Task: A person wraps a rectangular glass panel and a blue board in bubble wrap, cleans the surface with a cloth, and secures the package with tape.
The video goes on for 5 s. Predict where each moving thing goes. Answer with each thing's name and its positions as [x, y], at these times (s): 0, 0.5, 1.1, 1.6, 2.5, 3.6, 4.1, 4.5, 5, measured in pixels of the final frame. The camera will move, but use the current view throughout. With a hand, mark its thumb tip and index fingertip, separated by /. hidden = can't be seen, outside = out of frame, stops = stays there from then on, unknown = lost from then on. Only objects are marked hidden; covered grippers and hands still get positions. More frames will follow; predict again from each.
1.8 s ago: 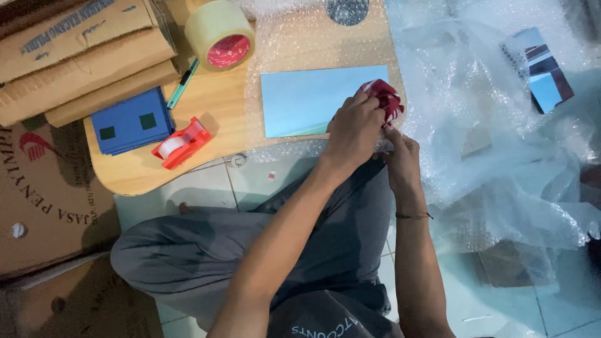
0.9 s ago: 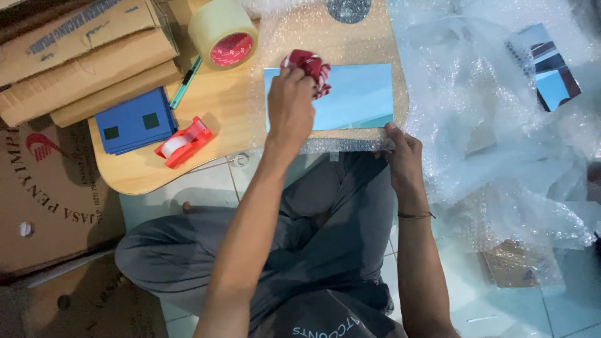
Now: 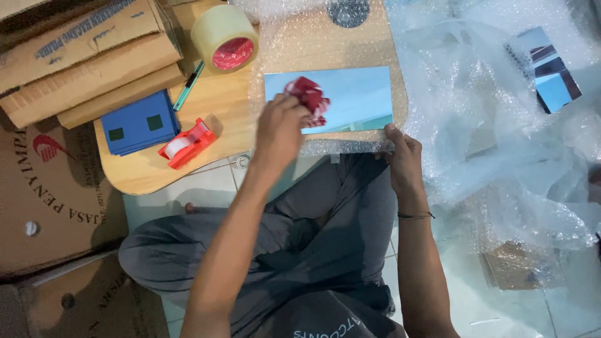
red and white cloth: [308, 100] [297, 82] [384, 95] [309, 94] [360, 90] [290, 114] [248, 124] [190, 73] [209, 100]
left hand: [305, 121]/[307, 123] [297, 102]/[304, 97] [380, 108]/[383, 106] [330, 110]/[312, 108] [385, 129]/[388, 86] [322, 152]/[315, 111] [238, 130]/[249, 126] [180, 84]/[181, 67] [296, 172]/[299, 135]
right hand: [391, 126]/[378, 140] [390, 127]/[377, 139] [389, 127]/[377, 140] [390, 127]/[379, 137] [390, 125]/[379, 143] [390, 126]/[377, 140] [393, 125]/[383, 134] [366, 142]/[403, 116] [359, 145]/[354, 136]

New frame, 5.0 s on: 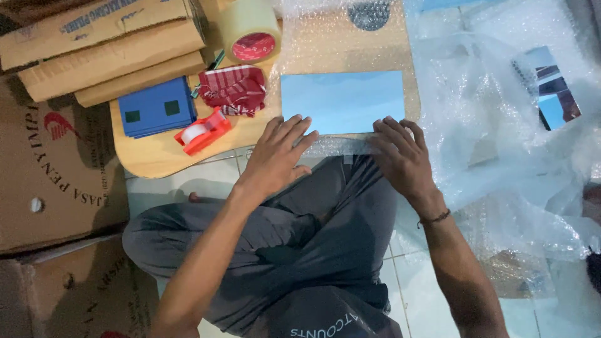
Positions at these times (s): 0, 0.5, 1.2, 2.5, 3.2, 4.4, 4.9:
rectangular mirror panel with blue back: [343, 102] [343, 102] [343, 102] [366, 101] [349, 97] [335, 106] [331, 104]
left hand: [309, 169]/[316, 133] [305, 129]/[304, 125] [315, 161]/[301, 151] [346, 101]/[349, 101] [335, 106]/[334, 112] [316, 119]/[326, 121] [313, 132]/[323, 122]
right hand: [372, 146]/[369, 138] [373, 124]/[369, 115] [416, 145]/[400, 140] [397, 152]/[392, 141] [394, 142]/[389, 140] [390, 155]/[401, 143] [364, 146]/[364, 83]

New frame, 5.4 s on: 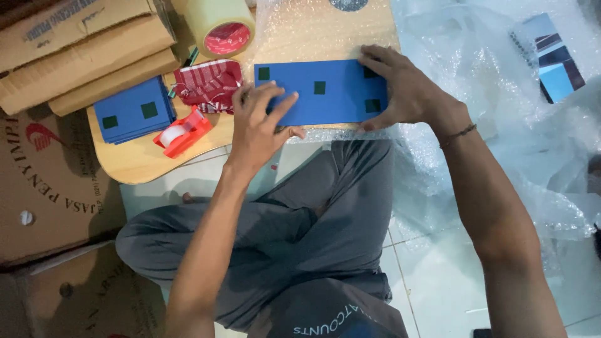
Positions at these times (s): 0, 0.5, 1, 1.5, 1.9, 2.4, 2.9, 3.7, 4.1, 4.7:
left hand: [308, 134]/[296, 97] [305, 135]/[280, 82] [299, 135]/[274, 81] [293, 134]/[260, 67] [299, 135]/[235, 57] [273, 106]/[239, 82] [307, 131]/[301, 126] [328, 117]/[330, 108] [329, 115]/[331, 102] [327, 109]/[337, 94]
right hand: [367, 134]/[362, 59] [376, 129]/[370, 49] [377, 126]/[370, 50] [384, 122]/[378, 46] [383, 127]/[376, 49] [354, 143]/[350, 121] [362, 119]/[365, 115] [363, 111]/[365, 101] [362, 113]/[365, 99] [350, 117]/[355, 103]

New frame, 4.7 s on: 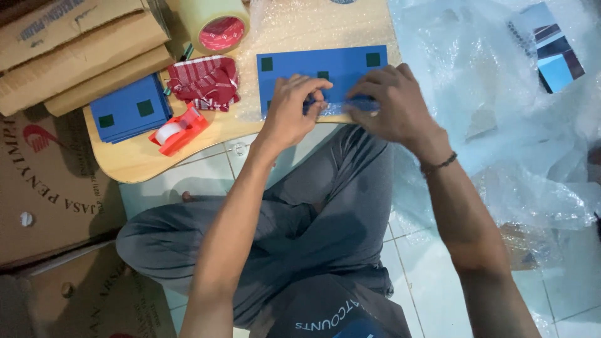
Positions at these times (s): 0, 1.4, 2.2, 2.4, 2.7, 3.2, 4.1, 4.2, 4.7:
left hand: [322, 103]/[331, 86] [299, 83]/[299, 79] [289, 95]/[287, 98] [301, 94]/[298, 88] [323, 88]/[323, 85] [317, 103]/[324, 97] [324, 115]/[323, 107] [325, 116]/[322, 110] [321, 121]/[328, 99]
right hand: [344, 110]/[350, 96] [333, 109]/[337, 104] [335, 104]/[342, 88] [332, 105]/[344, 85] [332, 104]/[340, 83] [332, 102]/[342, 82] [333, 100]/[342, 77] [333, 100]/[342, 76] [338, 96]/[341, 77]

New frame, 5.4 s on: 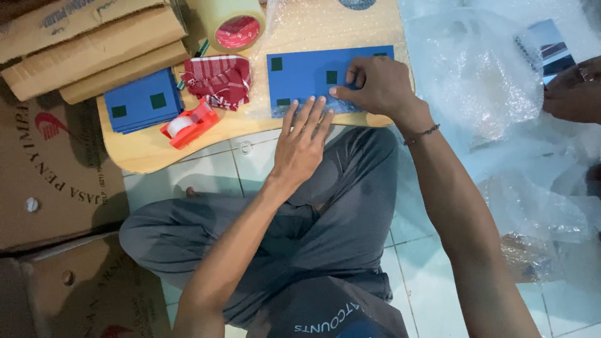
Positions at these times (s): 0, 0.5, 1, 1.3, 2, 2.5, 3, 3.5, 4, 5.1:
rectangular mirror panel with blue back: [332, 81] [332, 81] [332, 81] [332, 81] [335, 96] [339, 101] [346, 107] [357, 77] [355, 74] [361, 87]
bubble wrap sheet: [332, 38] [333, 42] [330, 40] [332, 39] [337, 47] [341, 50] [339, 53] [344, 36] [344, 33] [351, 45]
left hand: [325, 134]/[330, 110] [321, 136]/[320, 108] [320, 134]/[320, 107] [307, 131]/[311, 105] [289, 125]/[302, 115] [292, 121]/[298, 119] [302, 112]/[305, 111] [304, 78]/[293, 71] [293, 72]/[281, 72] [306, 63]/[287, 59]
right hand: [333, 92]/[354, 85] [360, 89]/[367, 87] [332, 115]/[330, 101] [355, 119]/[359, 85] [391, 125]/[382, 122] [389, 129]/[385, 125] [412, 123]/[403, 119] [427, 83]/[424, 76] [441, 75]/[426, 78] [419, 63]/[424, 70]

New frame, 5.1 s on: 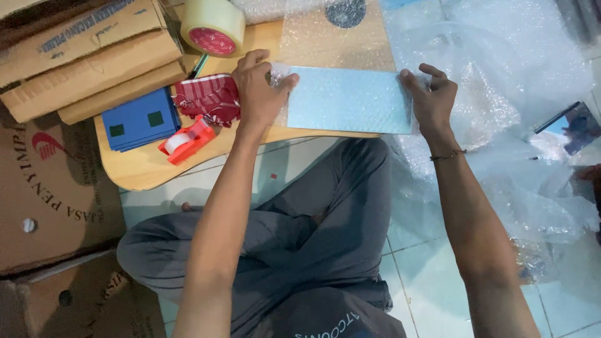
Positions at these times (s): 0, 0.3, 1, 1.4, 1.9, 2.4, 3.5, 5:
rectangular mirror panel with blue back: [349, 100] [346, 102] [329, 104] [327, 105] [331, 109] stops
bubble wrap sheet: [338, 61] [339, 60] [324, 62] [323, 63] [319, 65] [319, 66] [318, 67] [311, 51]
left hand: [296, 79]/[277, 75] [293, 79]/[274, 72] [273, 85]/[257, 76] [273, 81]/[261, 74] [270, 85]/[258, 89] [270, 87]/[260, 86] [333, 104]/[329, 72] [326, 103]/[321, 73]
right hand: [403, 76]/[409, 82] [400, 77]/[409, 78] [379, 80]/[399, 64] [339, 77]/[350, 62] [341, 68]/[351, 70] [343, 81]/[357, 79] [346, 81]/[356, 60] [327, 28]/outside

